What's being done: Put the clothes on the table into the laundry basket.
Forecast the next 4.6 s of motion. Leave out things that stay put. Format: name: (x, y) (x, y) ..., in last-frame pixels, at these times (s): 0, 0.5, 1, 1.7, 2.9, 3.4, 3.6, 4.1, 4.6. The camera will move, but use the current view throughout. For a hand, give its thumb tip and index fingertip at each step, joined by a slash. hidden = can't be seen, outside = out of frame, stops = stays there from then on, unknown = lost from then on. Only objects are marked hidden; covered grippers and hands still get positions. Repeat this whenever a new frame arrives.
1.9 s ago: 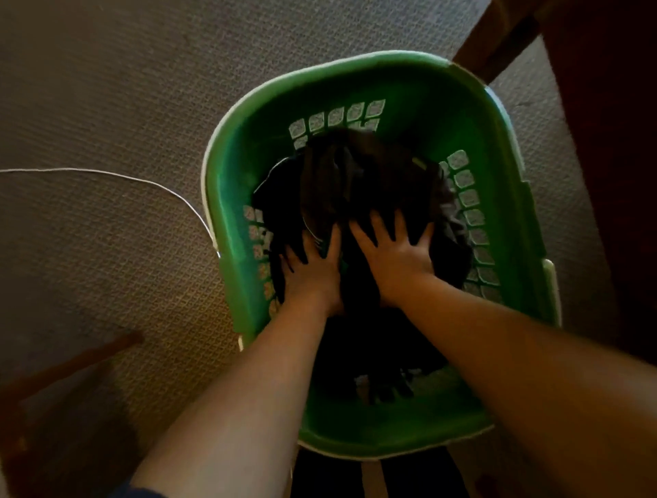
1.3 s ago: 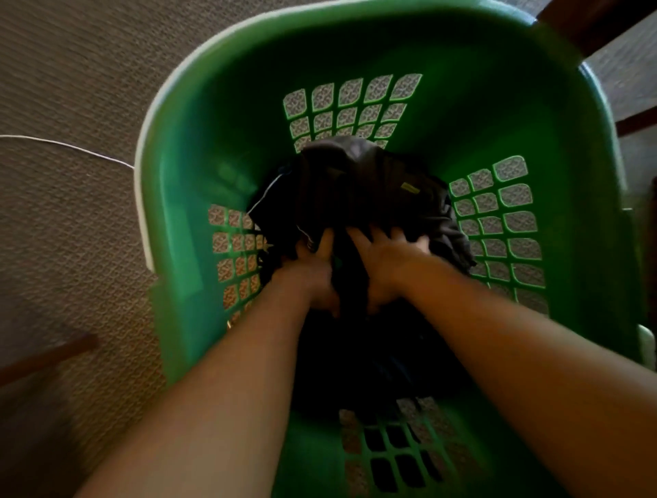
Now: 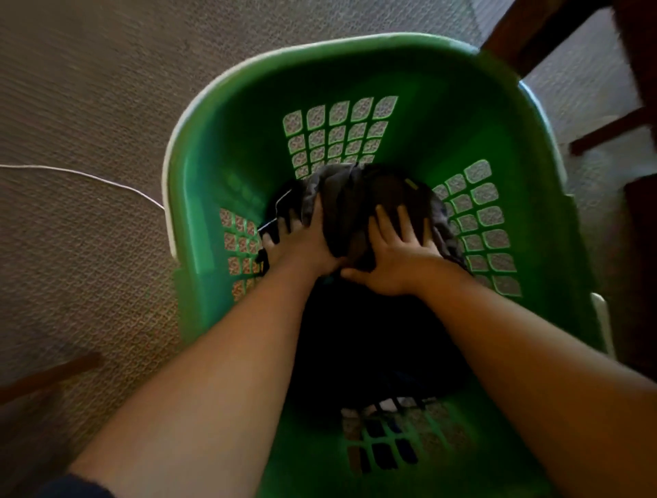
left hand: (350, 256)/(316, 192) (337, 341)/(332, 263) (335, 333)/(325, 253) unknown
right hand: (341, 269)/(371, 213) (371, 341)/(370, 272) (384, 370)/(387, 274) unknown

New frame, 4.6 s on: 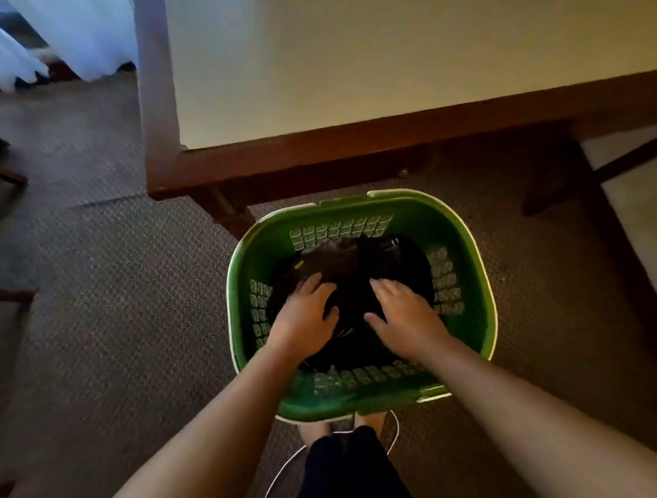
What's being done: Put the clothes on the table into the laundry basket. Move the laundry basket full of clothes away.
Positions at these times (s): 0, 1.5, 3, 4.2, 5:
green plastic laundry basket: (360, 304) (360, 304) (360, 310) (359, 310) (342, 448)
pile of dark clothes: (351, 301) (352, 301) (371, 305) (369, 299) (345, 487)
left hand: (336, 306)/(334, 276) (335, 352)/(322, 289) (284, 308)/(220, 282) (256, 319)/(254, 312) outside
right hand: (366, 311)/(372, 274) (374, 346)/(359, 285) (451, 293)/(488, 270) (466, 284)/(478, 300) (494, 354)/(516, 375)

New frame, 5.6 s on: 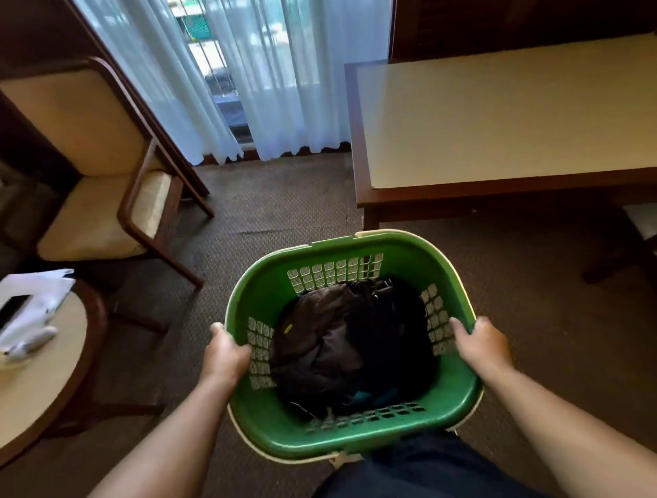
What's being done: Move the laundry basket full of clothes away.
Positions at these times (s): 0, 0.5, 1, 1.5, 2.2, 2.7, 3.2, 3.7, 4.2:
green plastic laundry basket: (352, 346) (293, 313) (261, 282) (229, 242) (248, 209) (277, 197) (305, 217) (303, 215) (302, 211)
pile of dark clothes: (353, 347) (289, 313) (254, 282) (220, 241) (241, 209) (274, 194) (303, 214) (302, 211) (299, 207)
left hand: (247, 346)/(229, 338) (198, 310)/(182, 302) (182, 274)/(167, 264) (166, 203)/(163, 190) (218, 165)/(219, 154) (267, 150)/(274, 150) (299, 169)/(311, 169) (274, 189)/(280, 170) (270, 181)/(284, 167)
right hand: (454, 319)/(468, 337) (382, 295)/(392, 308) (341, 273)/(348, 286) (298, 271)/(298, 289) (295, 248)/(286, 268) (289, 244)/(279, 259) (301, 266)/(302, 277) (267, 222)/(279, 243) (258, 213)/(271, 233)

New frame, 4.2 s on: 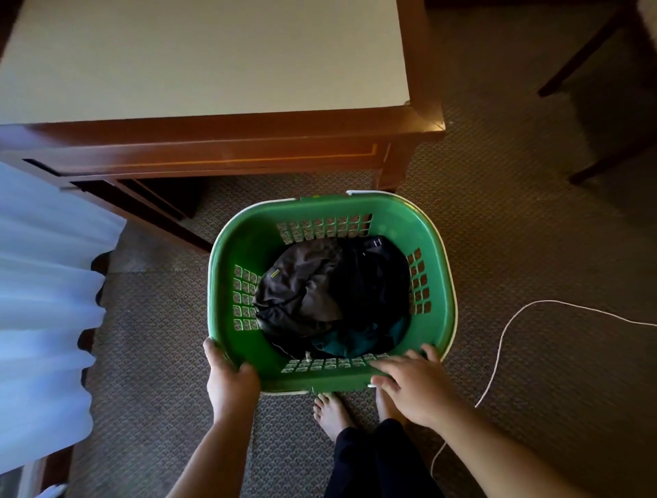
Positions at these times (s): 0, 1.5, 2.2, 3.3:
left hand: (249, 369)/(210, 341) (300, 337)/(276, 290) (308, 325)/(274, 300) (316, 324)/(300, 285)
right hand: (371, 375)/(370, 355) (354, 346)/(344, 299) (357, 335)/(357, 294) (331, 334)/(352, 296)

